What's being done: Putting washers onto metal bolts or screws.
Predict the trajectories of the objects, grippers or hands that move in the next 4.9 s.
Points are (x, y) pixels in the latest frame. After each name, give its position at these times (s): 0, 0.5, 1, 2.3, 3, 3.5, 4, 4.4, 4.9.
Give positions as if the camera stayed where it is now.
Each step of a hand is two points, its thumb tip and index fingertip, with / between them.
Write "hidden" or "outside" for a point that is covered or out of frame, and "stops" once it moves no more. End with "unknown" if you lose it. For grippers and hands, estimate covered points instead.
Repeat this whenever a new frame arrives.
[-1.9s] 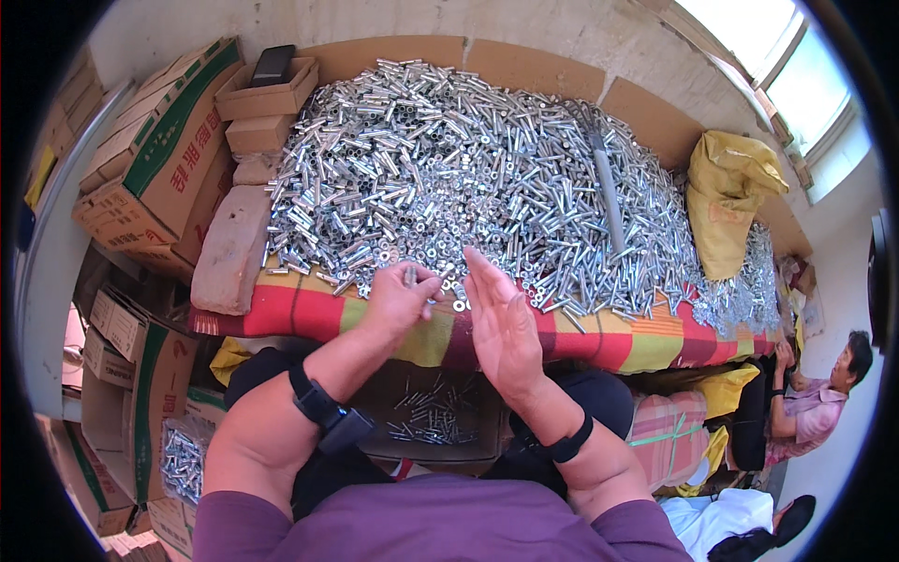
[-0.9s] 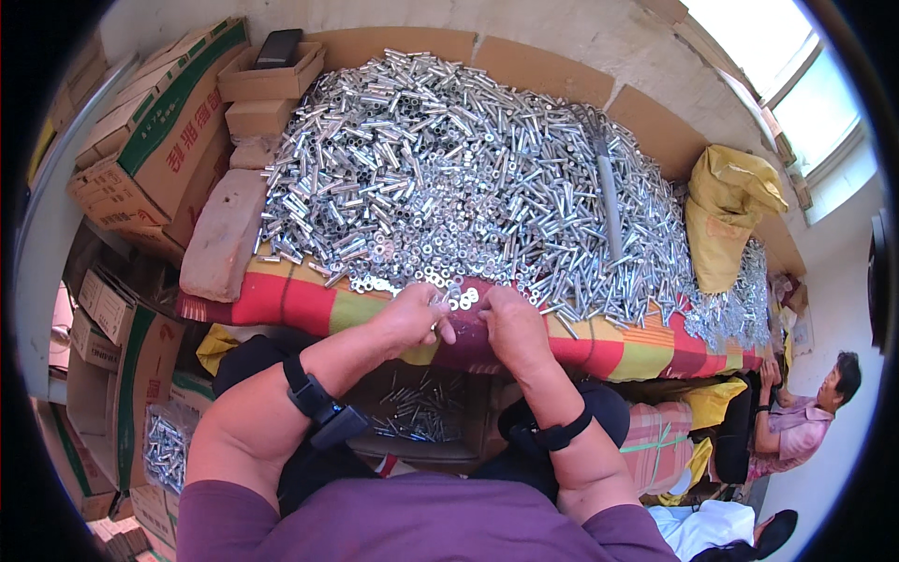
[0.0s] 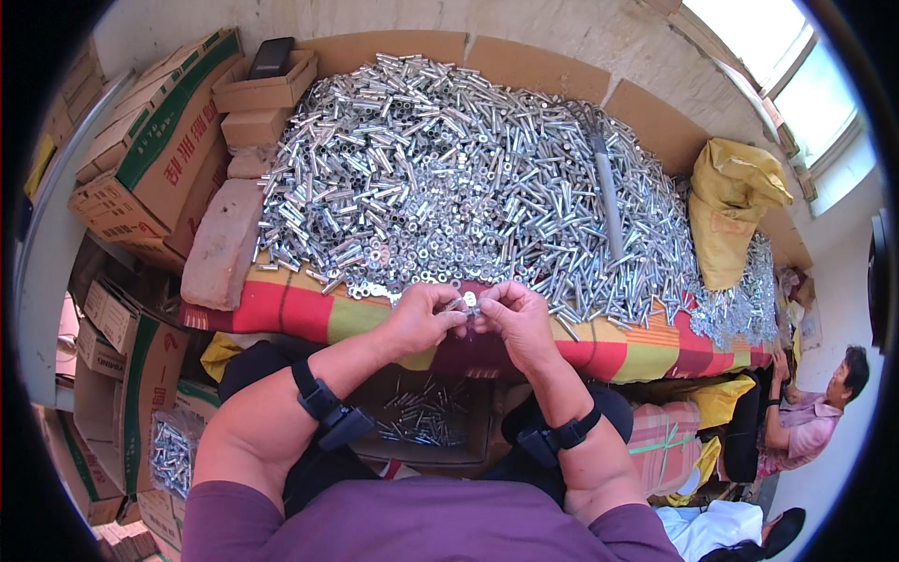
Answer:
silver sleeve anchor bolt: (461, 311) (463, 313) (458, 301) (432, 280) (441, 292) (430, 280) (429, 282) (427, 283) (416, 312)
left hand: (464, 318)/(466, 317) (461, 317)/(461, 316) (458, 313)/(460, 309) (451, 288)/(450, 291) (458, 302)/(457, 303) (447, 289)/(445, 297) (445, 294)/(441, 299) (445, 284)/(443, 290) (421, 290)/(437, 305)
right hand: (484, 299)/(486, 299) (481, 306)/(484, 307) (479, 301)/(479, 301) (493, 292)/(500, 290) (474, 296)/(471, 287) (463, 286)/(461, 282) (451, 279)/(463, 292) (532, 282)/(480, 262) (488, 326)/(498, 322)

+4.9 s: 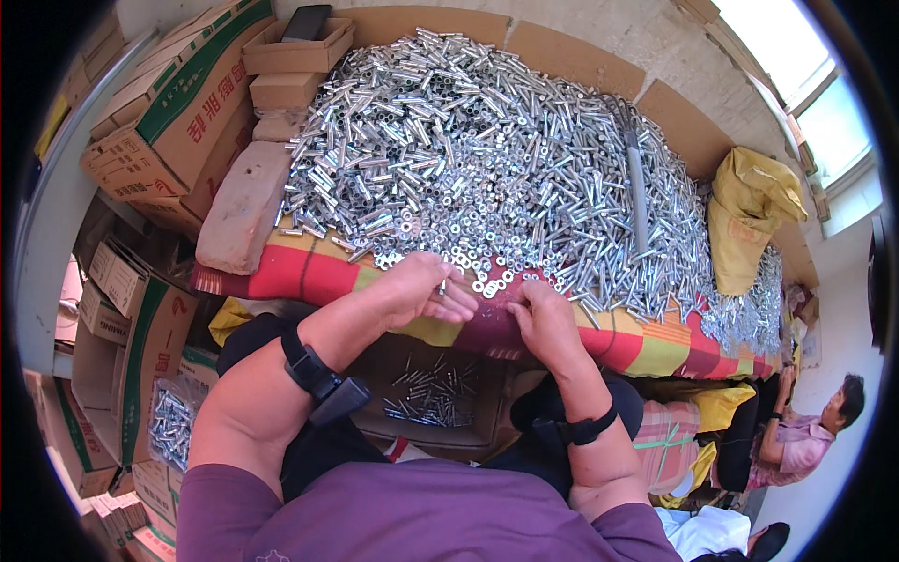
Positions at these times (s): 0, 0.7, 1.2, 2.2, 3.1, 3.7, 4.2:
silver sleeve anchor bolt: (442, 287) (472, 289) (484, 291) (489, 278) (504, 311) (450, 337) hidden
left hand: (450, 265)/(464, 280) (475, 292)/(474, 293) (477, 297)/(484, 296) (481, 283)/(481, 289) (493, 314)/(495, 319) (440, 329)/(444, 330) (424, 270)/(417, 272)
right hand: (513, 307)/(524, 303) (507, 291)/(513, 288) (502, 287)/(495, 288) (504, 278)/(509, 275) (558, 236)/(503, 216) (466, 324)/(466, 320) (576, 367)/(569, 363)

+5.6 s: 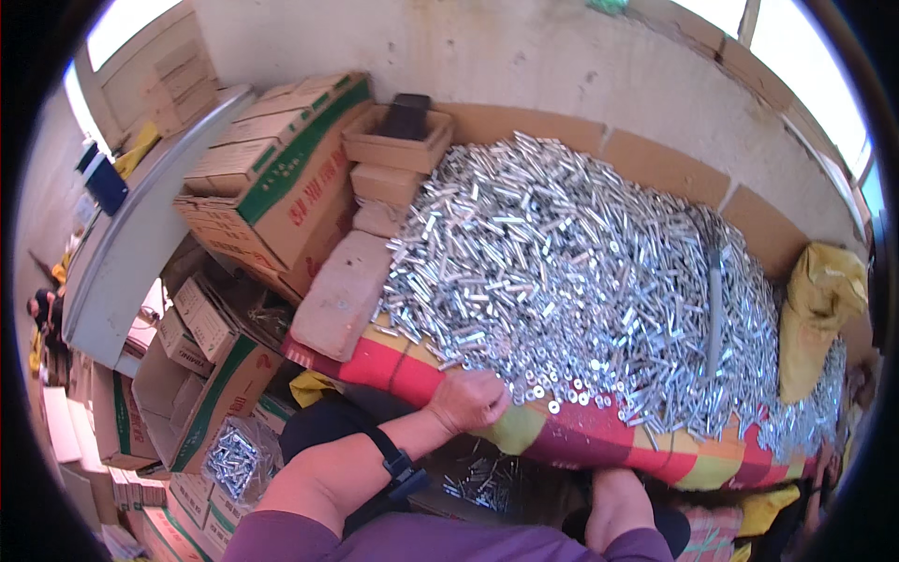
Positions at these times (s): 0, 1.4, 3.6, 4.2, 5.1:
silver bolt: hidden hidden hidden (599, 343) (597, 361)
left hand: (505, 392)/(489, 397) (511, 367)/(498, 374) (441, 353)/(431, 349) (550, 360)/(546, 352) (542, 354)/(546, 357)
right hand: (539, 416)/(523, 419) (604, 449)/(585, 461) (650, 409)/(652, 386) (594, 351)/(599, 349) (604, 363)/(599, 357)

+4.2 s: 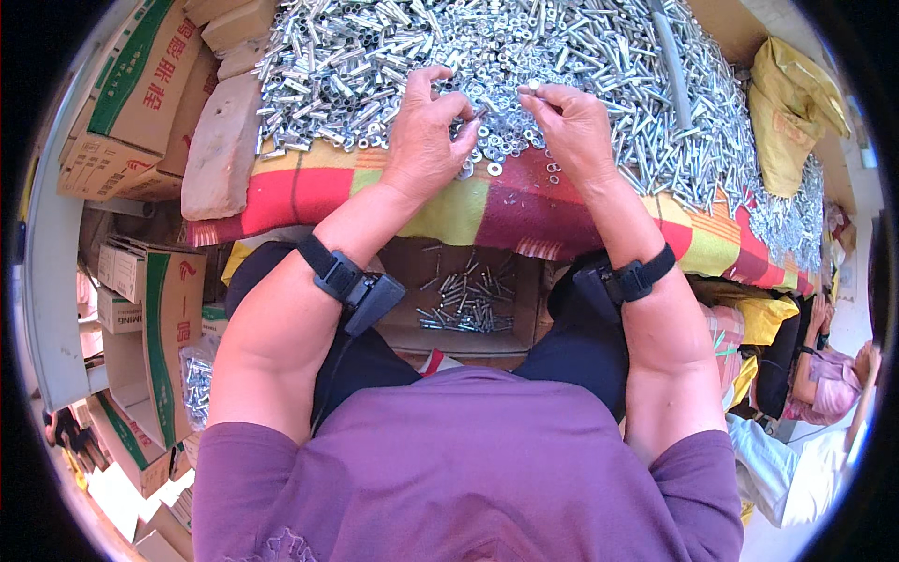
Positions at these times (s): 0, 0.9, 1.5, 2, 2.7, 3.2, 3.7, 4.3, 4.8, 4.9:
bunch of silver bolts with sleeves: (469, 119) (459, 122) (461, 130) (459, 116) (461, 124) (439, 91) (429, 106) (359, 170) (384, 158) (389, 152)
left hand: (471, 123)/(462, 113) (456, 114)/(464, 118) (460, 122)/(462, 128) (467, 115)/(461, 119) (448, 113)/(449, 127) (460, 101)/(465, 103) (451, 107)/(449, 119) (366, 140)/(374, 145) (400, 166)/(376, 170) (409, 160)/(388, 164)
right hand: (524, 100)/(531, 100) (539, 101)/(530, 96) (496, 130)/(492, 144) (492, 135)/(508, 135) (499, 162)/(494, 142) (534, 129)/(543, 126) (511, 127)/(515, 117) (508, 142)/(527, 146) (514, 141)/(524, 144) (507, 140)/(519, 141)

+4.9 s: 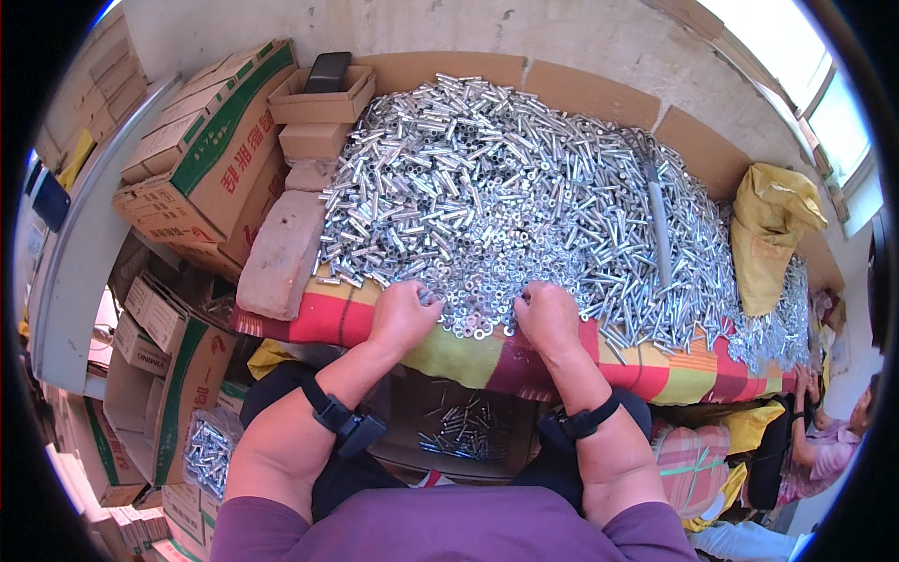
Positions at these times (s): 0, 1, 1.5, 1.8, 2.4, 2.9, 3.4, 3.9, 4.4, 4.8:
bunch of silver bolts with sleeves: (426, 296) (419, 279) (432, 279) (440, 276) (451, 279) (468, 296) (455, 303) (438, 290) (423, 279) (412, 271)
left hand: (442, 306)/(423, 306) (414, 268)/(421, 278) (427, 270)/(434, 274) (438, 268)/(446, 271) (462, 273)/(459, 281) (476, 276)/(478, 288) (464, 276)/(472, 285) (359, 280)/(335, 262) (385, 283)/(349, 255) (430, 273)/(403, 258)
right hand: (522, 298)/(532, 299) (537, 280)/(545, 274) (514, 304)/(527, 300) (513, 305)/(526, 302) (531, 274)/(542, 275) (515, 289)/(524, 284) (504, 294)/(515, 292) (607, 343)/(616, 328) (550, 318)/(559, 320) (519, 290)/(526, 292)

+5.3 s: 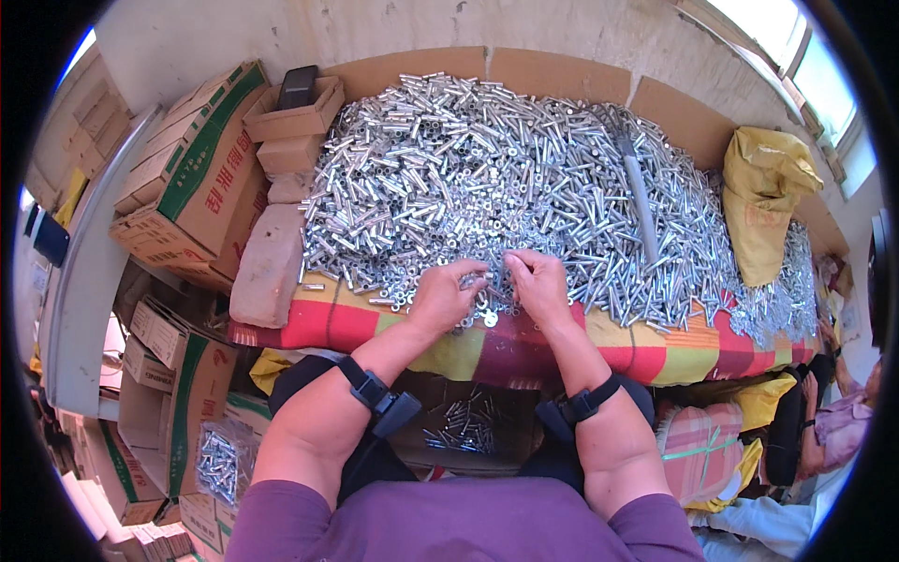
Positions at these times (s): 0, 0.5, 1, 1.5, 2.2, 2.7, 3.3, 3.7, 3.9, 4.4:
bunch of silver bolts with sleeves: (472, 280) (454, 271) (443, 257) (454, 303) (442, 271) (430, 271) (437, 273) (442, 274) (445, 276) (456, 271)
silver bolt: hidden hidden hidden hidden (496, 256) (461, 277) hidden hidden hidden hidden
silver bolt: hidden hidden hidden hidden hidden hidden hidden (499, 255) (487, 271) hidden
left hand: (482, 285)/(482, 269) (462, 272)/(462, 261) (458, 255)/(459, 261) (458, 285)/(461, 295) (455, 274)/(446, 273) (452, 269)/(453, 278) (470, 298)/(470, 286) (466, 280)/(464, 283) (470, 282)/(468, 284) (475, 271)/(476, 275)
right hand: (508, 261)/(504, 261) (533, 254)/(532, 272) (509, 285)/(497, 281) (470, 302)/(469, 293) (510, 256)/(509, 255) (469, 282)/(469, 295) (497, 282)/(506, 281) (516, 247)/(511, 251) (506, 254)/(501, 259) (503, 263)/(514, 268)

